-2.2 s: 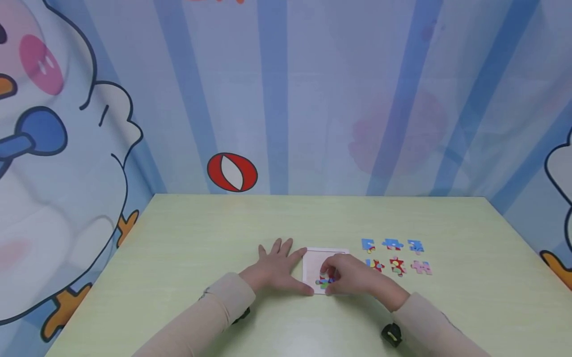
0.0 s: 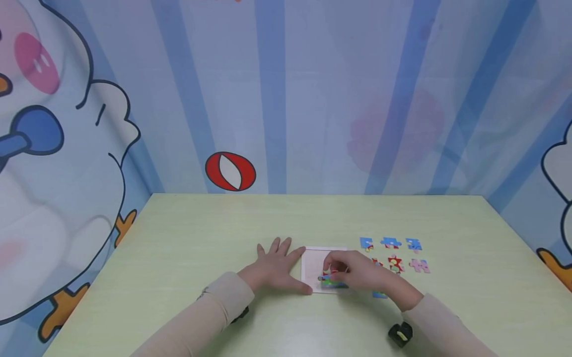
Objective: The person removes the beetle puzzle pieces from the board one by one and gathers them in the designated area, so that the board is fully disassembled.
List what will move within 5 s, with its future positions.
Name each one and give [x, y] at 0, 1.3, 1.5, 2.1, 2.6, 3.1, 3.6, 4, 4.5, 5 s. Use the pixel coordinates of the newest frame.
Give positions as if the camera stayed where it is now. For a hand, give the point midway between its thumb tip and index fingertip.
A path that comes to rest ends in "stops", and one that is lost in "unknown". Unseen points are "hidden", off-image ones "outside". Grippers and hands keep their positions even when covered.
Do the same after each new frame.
green and red puzzle piece: [327, 280] [401, 285] [403, 288] stops
right hand: [325, 267] [391, 273] [392, 275] [393, 280] [392, 279] [392, 278] [389, 272] [376, 263] [349, 262] [336, 266]

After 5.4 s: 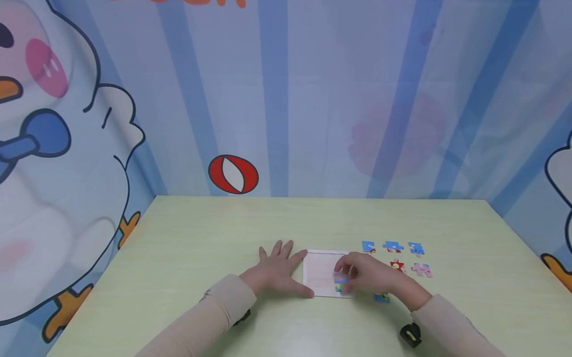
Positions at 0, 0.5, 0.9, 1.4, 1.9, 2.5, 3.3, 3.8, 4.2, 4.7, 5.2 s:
blue, green and pink corner puzzle piece: [341, 285] [342, 284] [342, 284] [342, 283] [342, 284] [349, 283] [396, 283] [422, 291] [434, 295] [433, 297] hidden
right hand: [334, 274] [334, 277] [335, 279] [334, 277] [336, 273] [343, 269] [383, 270] [407, 277] [419, 281] [418, 281] unknown

